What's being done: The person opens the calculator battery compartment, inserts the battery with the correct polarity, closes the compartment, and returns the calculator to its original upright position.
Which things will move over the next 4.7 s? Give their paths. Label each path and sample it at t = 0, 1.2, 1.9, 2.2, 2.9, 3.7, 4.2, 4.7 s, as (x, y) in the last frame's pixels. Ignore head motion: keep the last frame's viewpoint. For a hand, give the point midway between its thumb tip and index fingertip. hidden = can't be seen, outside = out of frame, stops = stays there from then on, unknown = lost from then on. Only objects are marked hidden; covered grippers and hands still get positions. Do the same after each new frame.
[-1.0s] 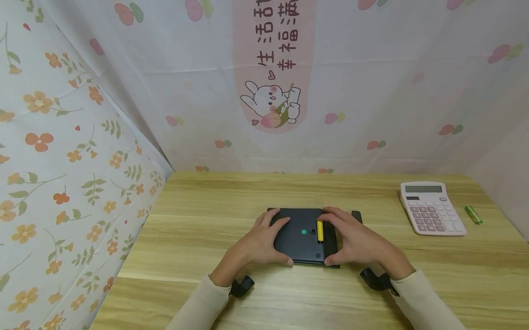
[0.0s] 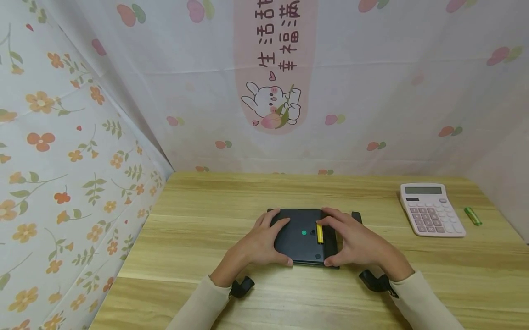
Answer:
right hand: (323, 244) (325, 245) (325, 247) (324, 245) (324, 244) (347, 225) (357, 220) (358, 218)

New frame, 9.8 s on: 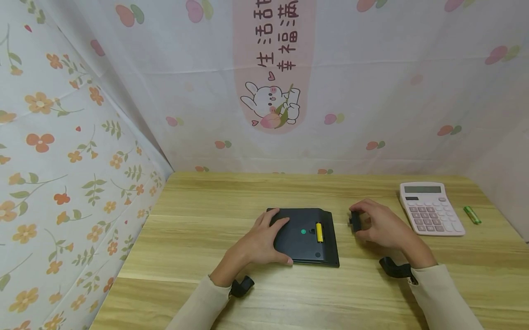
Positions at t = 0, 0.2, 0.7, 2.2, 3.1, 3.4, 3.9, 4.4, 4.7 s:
black battery cover: (355, 222) (355, 222) (351, 222) (334, 226) (323, 228) (322, 229) stops
right hand: (356, 225) (355, 226) (351, 225) (335, 228) (324, 230) stops

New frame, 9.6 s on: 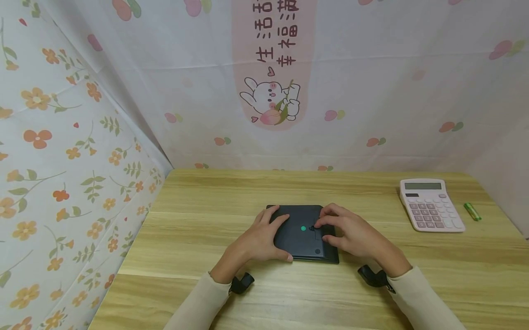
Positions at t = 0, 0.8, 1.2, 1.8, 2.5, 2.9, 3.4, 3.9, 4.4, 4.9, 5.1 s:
right hand: (322, 234) (322, 233) (324, 225) (330, 237) (330, 238) (329, 238) (329, 237) (329, 238) (330, 238) (334, 231) (335, 223)

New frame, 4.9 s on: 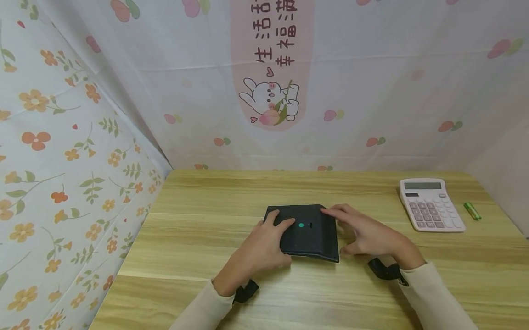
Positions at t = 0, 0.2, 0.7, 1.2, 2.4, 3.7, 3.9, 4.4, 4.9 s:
black desktop calculator: (302, 231) (303, 230) (307, 227) (309, 220) (313, 207) (313, 218) (313, 219) (311, 223) (309, 225)
black battery cover: (317, 226) (318, 226) (321, 222) (323, 213) hidden hidden hidden hidden hidden
left hand: (295, 239) (294, 238) (296, 234) (298, 227) (289, 208) (288, 218) (289, 219) (290, 225) (291, 230)
right hand: (333, 232) (335, 223) (337, 215) (343, 211) (352, 202) (346, 200) (346, 201) (341, 205) (340, 207)

